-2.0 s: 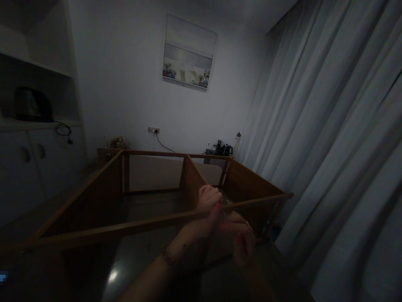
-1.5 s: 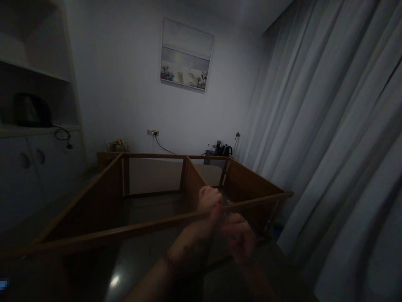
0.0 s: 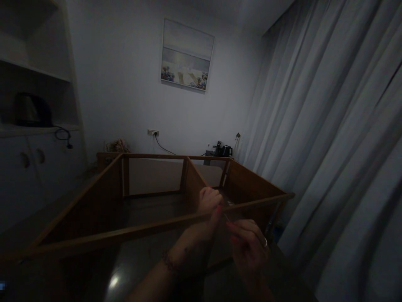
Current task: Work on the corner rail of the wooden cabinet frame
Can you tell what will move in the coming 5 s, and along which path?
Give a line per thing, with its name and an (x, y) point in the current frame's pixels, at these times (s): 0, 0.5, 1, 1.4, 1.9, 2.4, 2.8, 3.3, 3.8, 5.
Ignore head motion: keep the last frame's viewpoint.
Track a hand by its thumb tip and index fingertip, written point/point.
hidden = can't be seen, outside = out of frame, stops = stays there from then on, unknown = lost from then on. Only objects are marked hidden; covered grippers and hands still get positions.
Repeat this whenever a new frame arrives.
right hand: (235, 234)/(228, 229) (235, 231)/(232, 230) (240, 233)/(237, 229) (241, 233)/(235, 229) (243, 234)/(235, 227) (237, 234)/(235, 238) (243, 235)/(235, 235) (238, 236)/(233, 245) (236, 231)/(229, 251) (232, 245)/(225, 232)

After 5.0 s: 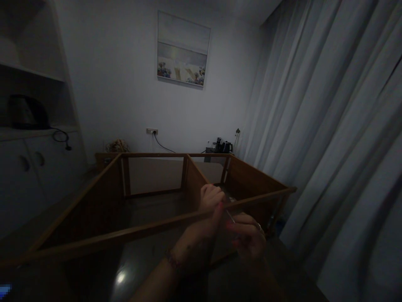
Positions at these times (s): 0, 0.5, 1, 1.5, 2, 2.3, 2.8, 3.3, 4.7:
left hand: (222, 201)/(223, 209) (222, 200)/(226, 209) (220, 202)/(226, 210) (223, 200)/(222, 208) (222, 202)/(221, 209) (222, 202)/(223, 209) (224, 204)/(232, 209) (222, 200)/(225, 210) (229, 212)/(236, 206)
right hand: (235, 242)/(227, 229) (236, 233)/(230, 229) (238, 235)/(229, 226) (239, 233)/(230, 223) (240, 223)/(235, 231) (240, 226)/(234, 224) (248, 233)/(235, 222) (242, 225)/(234, 220) (239, 227)/(237, 237)

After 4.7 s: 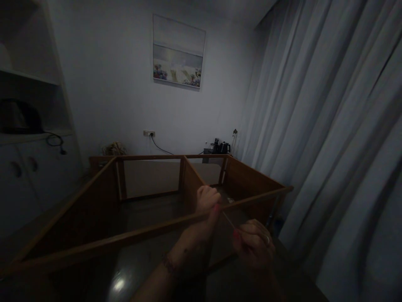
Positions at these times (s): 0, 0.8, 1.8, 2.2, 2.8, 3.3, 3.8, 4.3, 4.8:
left hand: (225, 214)/(233, 207) (218, 205)/(228, 212) (221, 208)/(228, 211) (217, 202)/(218, 211) (218, 201)/(221, 211) (217, 200)/(221, 211) (220, 207)/(231, 212) (217, 203)/(225, 211) (218, 202)/(226, 212)
right hand: (236, 228)/(234, 238) (237, 235)/(232, 236) (229, 238)/(227, 233) (233, 234)/(228, 233) (239, 231)/(231, 233) (241, 227)/(237, 218) (247, 219)/(237, 219) (246, 232)/(246, 221) (239, 231)/(235, 229)

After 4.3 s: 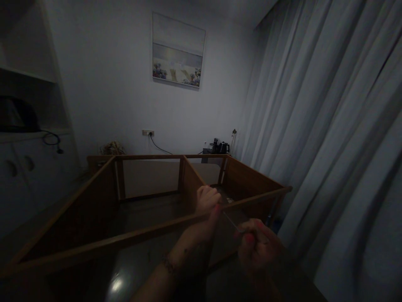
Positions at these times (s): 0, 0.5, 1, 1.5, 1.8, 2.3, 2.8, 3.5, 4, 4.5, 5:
left hand: (217, 203)/(224, 211) (218, 203)/(226, 212) (223, 209)/(228, 212) (219, 203)/(219, 210) (219, 202)/(218, 210) (218, 204)/(217, 211) (222, 200)/(225, 209) (221, 211)/(229, 210) (228, 218)/(232, 209) (220, 205)/(226, 213) (222, 200)/(224, 213)
right hand: (246, 232)/(246, 221) (239, 231)/(236, 229) (241, 228)/(237, 230) (240, 227)/(237, 232) (239, 227)/(235, 247) (240, 232)/(230, 241) (240, 241)/(221, 230) (231, 241)/(226, 232) (232, 239)/(225, 228) (240, 224)/(231, 222) (241, 222)/(232, 213)

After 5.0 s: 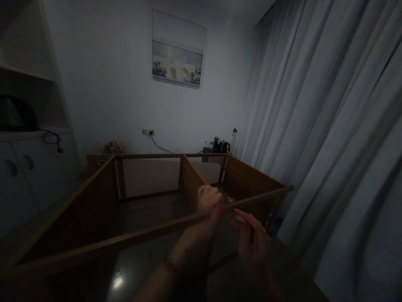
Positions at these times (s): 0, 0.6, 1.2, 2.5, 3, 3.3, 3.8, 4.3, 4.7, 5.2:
thin metal hex key: (236, 221) (230, 218) stops
left hand: (223, 199)/(226, 212) (225, 209)/(233, 214) (220, 203)/(219, 211) (227, 210)/(232, 211) (223, 207)/(231, 211) (223, 208)/(232, 211) (221, 204)/(228, 211) (225, 208)/(232, 213) (221, 201)/(228, 211) (225, 208)/(232, 213)
right hand: (243, 222)/(234, 213) (236, 226)/(240, 222) (236, 224)/(231, 223) (240, 236)/(226, 230) (236, 235)/(220, 228) (243, 231)/(226, 234) (238, 235)/(221, 236) (236, 230)/(227, 231) (237, 230)/(227, 228) (238, 232)/(236, 230)

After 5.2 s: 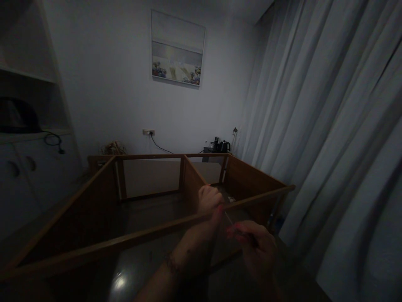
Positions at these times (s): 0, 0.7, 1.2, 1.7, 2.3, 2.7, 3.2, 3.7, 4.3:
left hand: (226, 208)/(233, 214) (222, 205)/(227, 212) (220, 205)/(219, 210) (220, 203)/(221, 212) (222, 202)/(225, 213) (221, 206)/(228, 209) (227, 218)/(231, 212) (230, 214)/(233, 211) (229, 212)/(233, 211)
right hand: (239, 232)/(237, 230) (239, 228)/(241, 248) (241, 238)/(227, 230) (239, 240)/(226, 232) (229, 245)/(227, 234) (229, 244)/(227, 233) (237, 241)/(226, 230) (237, 236)/(230, 230) (238, 231)/(232, 234)

